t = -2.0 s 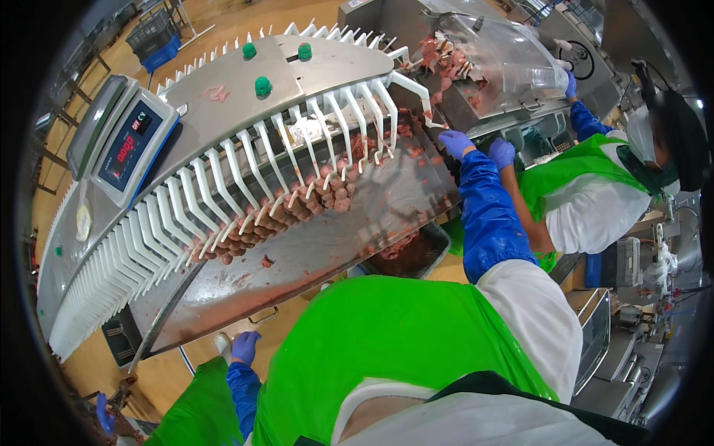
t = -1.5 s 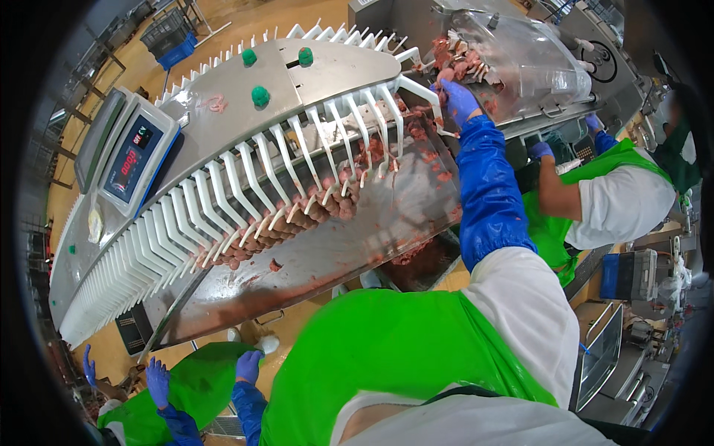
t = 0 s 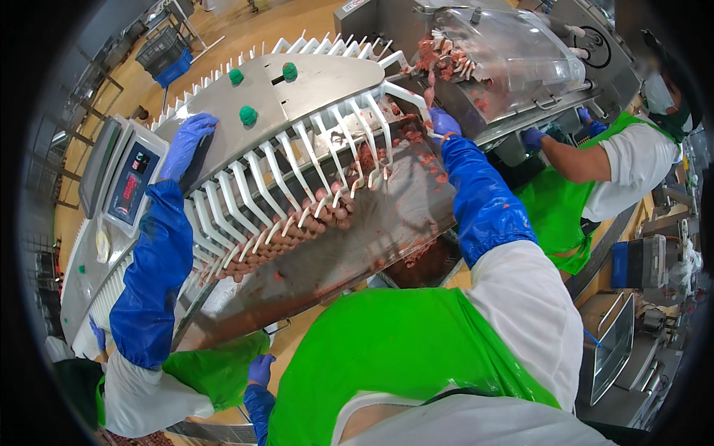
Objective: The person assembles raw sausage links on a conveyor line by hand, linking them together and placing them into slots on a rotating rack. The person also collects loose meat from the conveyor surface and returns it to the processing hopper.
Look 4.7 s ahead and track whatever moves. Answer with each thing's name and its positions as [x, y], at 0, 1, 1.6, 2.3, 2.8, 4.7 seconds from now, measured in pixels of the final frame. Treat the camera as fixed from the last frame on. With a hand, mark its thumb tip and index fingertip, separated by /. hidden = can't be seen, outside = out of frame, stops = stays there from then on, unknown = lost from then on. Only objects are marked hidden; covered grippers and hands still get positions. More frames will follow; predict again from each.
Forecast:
thin pink strand of sausage casing: [430, 96] [400, 155] [357, 216] [355, 228] [295, 281] [371, 37]
left hand: [270, 360]/[272, 360] [268, 343]/[271, 344] [344, 254]/[342, 246] [279, 308]/[275, 309] [267, 297]/[269, 290] [318, 71]/[333, 74]
right hand: [425, 116]/[428, 116] [392, 202]/[391, 200] [337, 272]/[331, 266] [347, 225]/[351, 213] [316, 282]/[314, 267] unknown

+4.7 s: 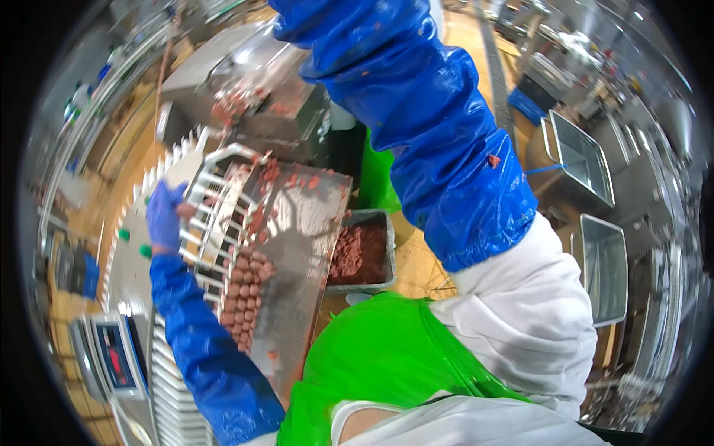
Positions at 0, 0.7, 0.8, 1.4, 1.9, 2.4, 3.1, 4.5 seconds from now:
thin pink strand of sausage casing: [163, 139] [274, 275] [265, 271] [265, 277] [265, 283] [137, 296] [134, 252] [134, 252]
chain of raw sausage links: hidden hidden hidden hidden hidden [188, 148] [238, 155] [275, 147]
left hand: [160, 185]/[172, 180] [264, 295]/[272, 302] [270, 297]/[277, 303] [293, 324]/[293, 325] [280, 295]/[270, 284] [139, 301]/[140, 296] [87, 274]/[82, 273] [303, 163]/[274, 135]

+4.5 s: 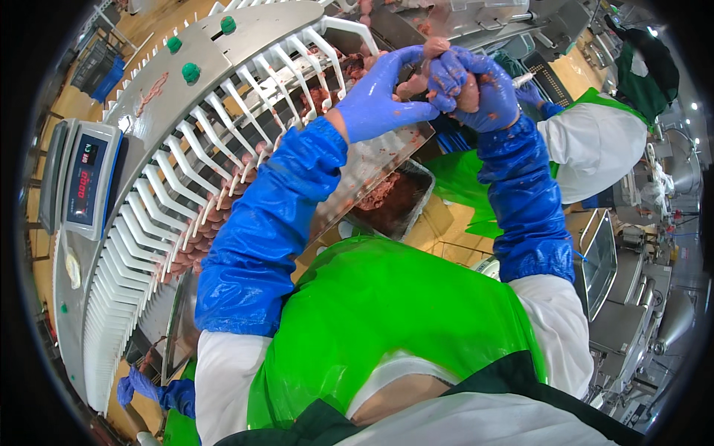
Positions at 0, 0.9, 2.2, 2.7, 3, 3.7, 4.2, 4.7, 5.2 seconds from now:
chain of raw sausage links: [430, 76] [353, 156] [407, 165] [406, 143] [380, 131] [379, 159] [352, 148] [348, 104] [348, 104]
left hand: [432, 111]/[421, 55] [342, 162]/[342, 176] [376, 188]/[373, 179] [363, 153]/[362, 154] [383, 154]/[385, 158] [377, 166]/[382, 170] [332, 155]/[341, 147] [306, 158]/[293, 154] [390, 181]/[396, 177]
right hand: [464, 55]/[463, 77] [361, 129]/[367, 127] [463, 154]/[461, 158] [474, 147]/[474, 143] [383, 142]/[377, 120] [384, 148]/[364, 129] [380, 151]/[353, 139] [362, 118]/[351, 106] [467, 240]/[465, 236]

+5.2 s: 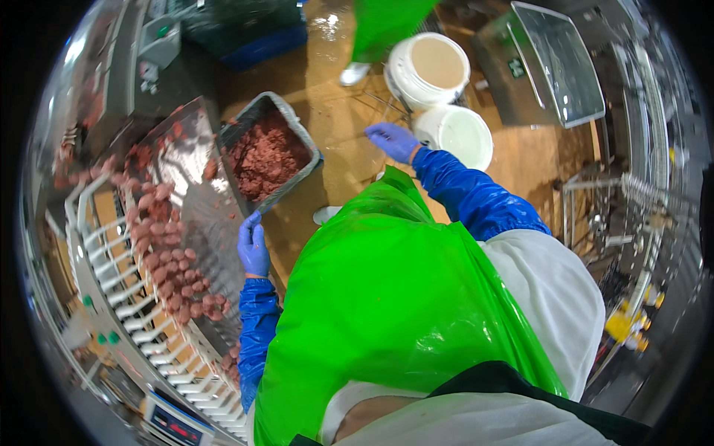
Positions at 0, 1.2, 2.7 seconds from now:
left hand: [257, 227]/[256, 216] [427, 98]/[434, 96] [56, 158]/[60, 144]
right hand: [372, 140]/[368, 134] [451, 95]/[440, 88] [96, 86]/[94, 89]

